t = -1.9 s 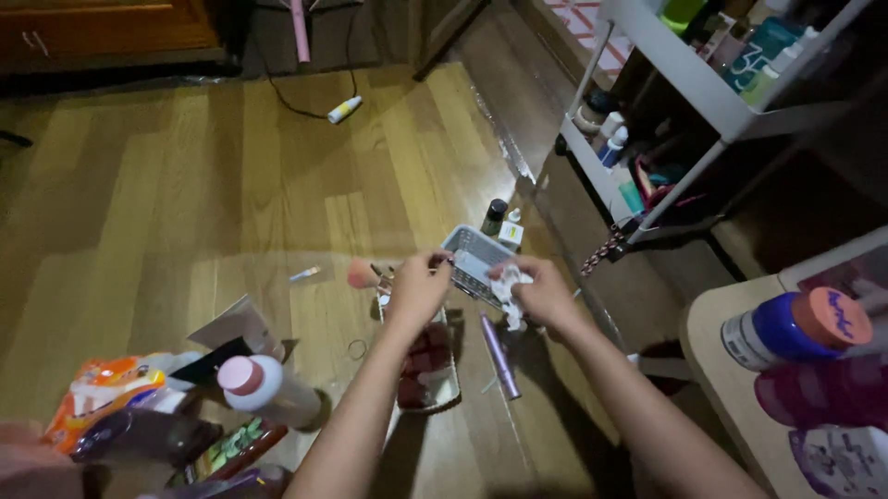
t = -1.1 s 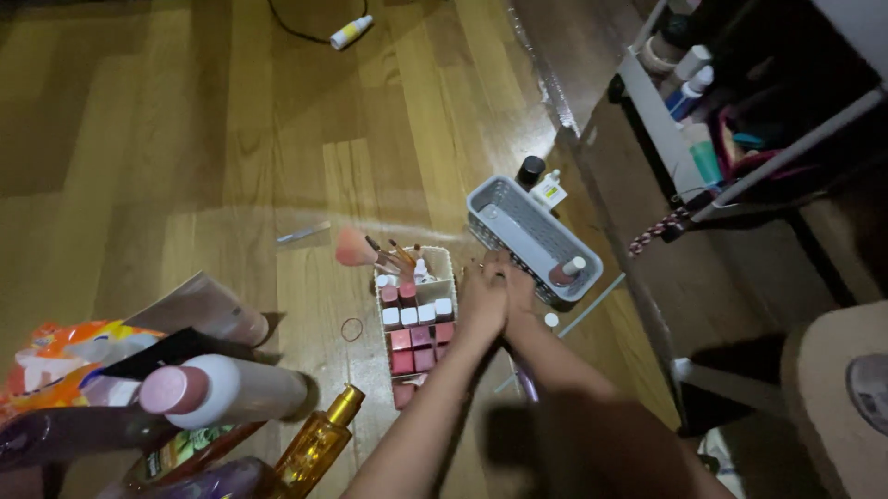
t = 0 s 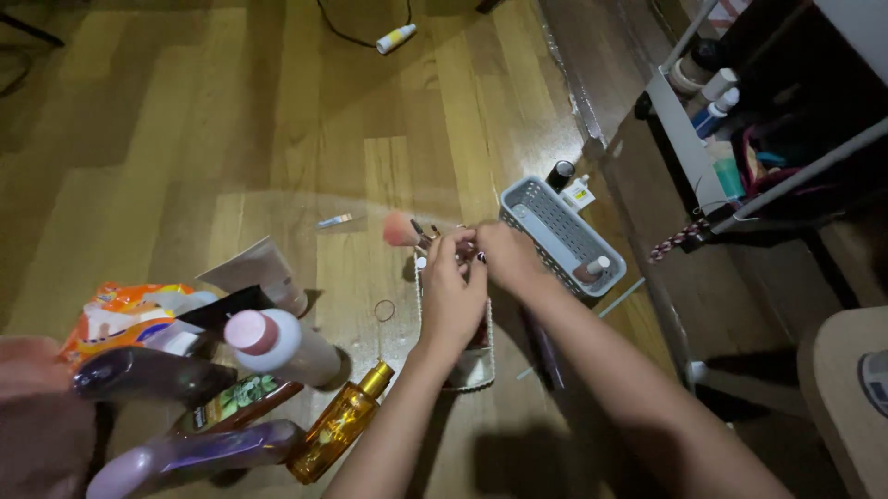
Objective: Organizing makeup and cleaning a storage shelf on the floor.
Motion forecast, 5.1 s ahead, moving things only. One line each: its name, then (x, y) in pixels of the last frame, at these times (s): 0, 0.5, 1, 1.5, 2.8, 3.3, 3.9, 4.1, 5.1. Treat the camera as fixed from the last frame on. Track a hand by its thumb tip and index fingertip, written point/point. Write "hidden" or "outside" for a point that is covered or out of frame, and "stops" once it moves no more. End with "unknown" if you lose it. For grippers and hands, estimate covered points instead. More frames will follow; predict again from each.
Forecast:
crumpled white wipe: hidden (483, 217) outside hidden hidden hidden hidden hidden outside
left hand: (477, 260)/(471, 233) (459, 215)/(462, 206) outside unknown
right hand: (484, 252)/(483, 240) (468, 222)/(478, 206) outside unknown

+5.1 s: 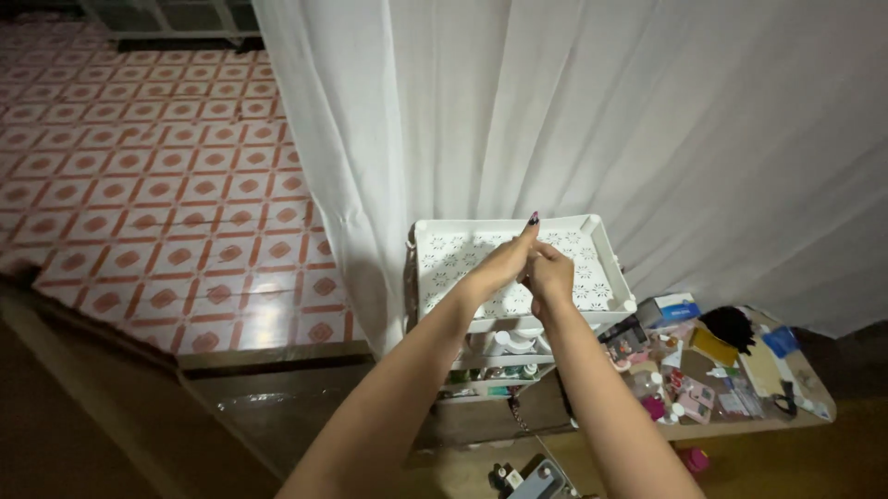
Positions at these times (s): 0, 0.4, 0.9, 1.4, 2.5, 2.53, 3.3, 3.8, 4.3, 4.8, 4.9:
crumpled white wipe: (517, 276) (518, 267) (558, 244) (446, 239) (428, 232) (425, 232) (430, 227) (428, 240) (421, 263) (423, 239) (421, 252)
left hand: (536, 224)/(553, 252) (517, 222)/(520, 236) (439, 222)/(440, 210) (407, 220)/(416, 210) (407, 228)/(415, 209) stops
right hand: (527, 247)/(519, 241) (528, 264)/(531, 253) (563, 246)/(576, 236) (454, 250)/(449, 235) (430, 242)/(434, 230) (428, 241)/(432, 230) (437, 243)/(429, 227) (427, 257)/(430, 246) (427, 260)/(429, 252) (422, 243)/(433, 234) (417, 253)/(422, 244)

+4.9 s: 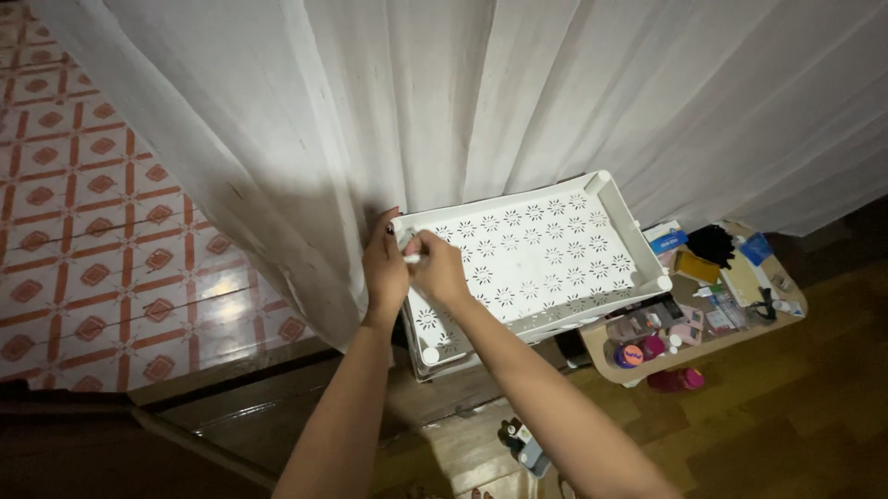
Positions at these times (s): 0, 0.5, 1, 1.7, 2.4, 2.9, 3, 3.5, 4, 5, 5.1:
crumpled white wipe: (412, 258) (429, 325) (466, 301) hidden hidden hidden hidden (616, 236) (586, 209) (559, 180) (547, 180)
left hand: (389, 231)/(396, 210) (389, 230)/(394, 209) (429, 217)/(415, 205) (506, 216)/(517, 187) (524, 222)/(535, 189) (527, 225)/(536, 189) (529, 222)/(538, 188) (525, 225)/(536, 185) (524, 222)/(535, 185) (460, 208)/(463, 176) (438, 209)/(442, 184)
right hand: (407, 261)/(411, 249) (417, 311)/(415, 306) (470, 308)/(467, 291) (526, 234)/(520, 217) (596, 214)/(597, 210) (623, 247)/(626, 245) (622, 237)/(621, 229) (618, 266)/(623, 271) (605, 201)/(609, 188) (568, 182)/(564, 176) (556, 186)/(557, 165)

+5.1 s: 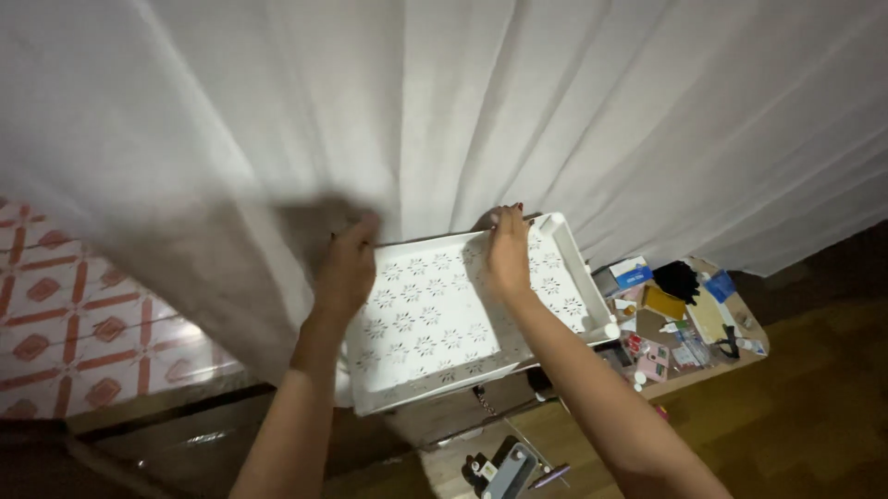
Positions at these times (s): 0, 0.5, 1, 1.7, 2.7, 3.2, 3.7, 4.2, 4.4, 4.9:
crumpled white wipe: (491, 222) (336, 247) (311, 265) hidden (479, 321) (408, 348) (526, 308) (413, 357) (466, 323) (424, 400)
left hand: (367, 249)/(377, 221) (293, 254)/(318, 253) (311, 255)/(327, 262) (327, 255)/(352, 257) (399, 283)/(385, 252) (398, 302)/(391, 305) (415, 312)/(403, 312) (413, 291)/(409, 291) (418, 298)/(415, 294) (472, 326)/(485, 340)
right hand: (499, 229)/(501, 207) (357, 254)/(340, 221) (326, 301)/(307, 269) (333, 325)/(332, 304) (486, 327)/(485, 316) (411, 370)/(410, 360) (531, 326)/(538, 311) (417, 363)/(420, 338) (470, 364)/(478, 323) (437, 405)/(440, 389)

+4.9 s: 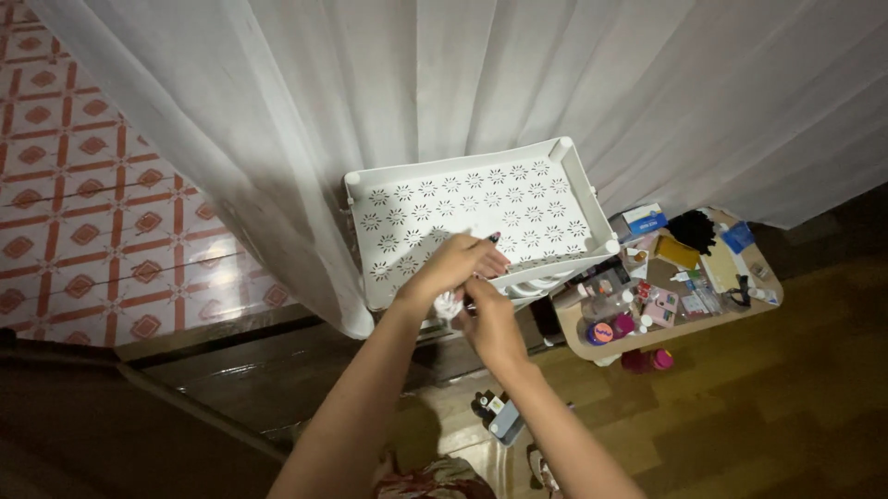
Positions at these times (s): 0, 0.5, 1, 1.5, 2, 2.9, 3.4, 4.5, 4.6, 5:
crumpled white wipe: (448, 306) (567, 269) (537, 257) (547, 265) (556, 272) (607, 208) hidden (578, 163) (581, 157) (580, 196)
left hand: (492, 244)/(504, 259) (523, 258)/(522, 263) (523, 253)/(522, 246) (486, 225)/(490, 224) (513, 229)/(514, 228) (583, 263)/(584, 251) (588, 255)/(585, 244) (577, 257)/(576, 248) (573, 255)/(576, 245) (491, 212)/(495, 206)
right hand: (460, 311)/(463, 296) (578, 274)/(586, 271) (551, 284)/(547, 258) (488, 294)/(480, 281) (564, 266)/(555, 255) (608, 219)/(611, 208) (601, 179)/(596, 171) (588, 168)/(587, 158) (592, 164)/(591, 157) (576, 228)/(576, 222)

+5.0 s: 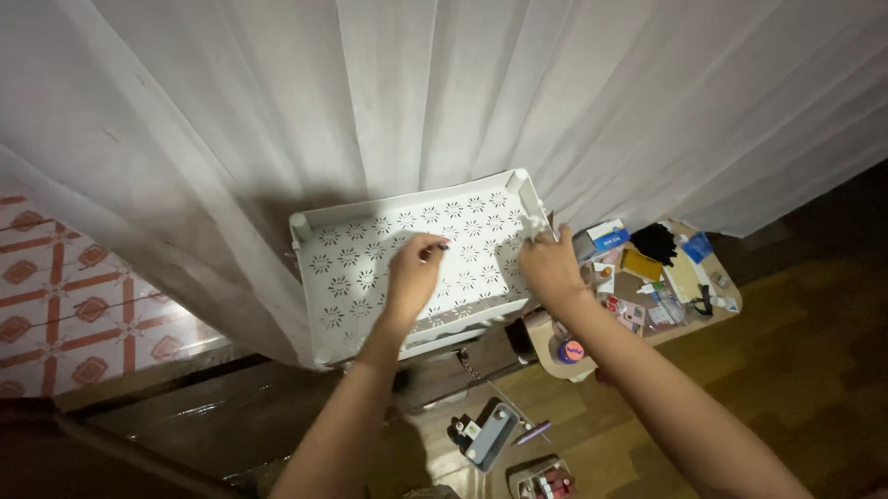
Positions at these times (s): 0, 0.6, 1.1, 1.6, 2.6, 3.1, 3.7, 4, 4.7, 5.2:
crumpled white wipe: (534, 229) (451, 274) (360, 357) (392, 347) (586, 431) outside outside outside stops
left hand: (443, 249)/(447, 243) (373, 242)/(379, 238) (338, 247)/(345, 243) (372, 286)/(375, 286) (605, 429)/(614, 422) outside outside outside outside outside
right hand: (532, 261)/(532, 255) (446, 294)/(459, 279) (370, 381)/(357, 357) (401, 368)/(408, 347) (611, 444)/(625, 435) outside outside outside outside outside

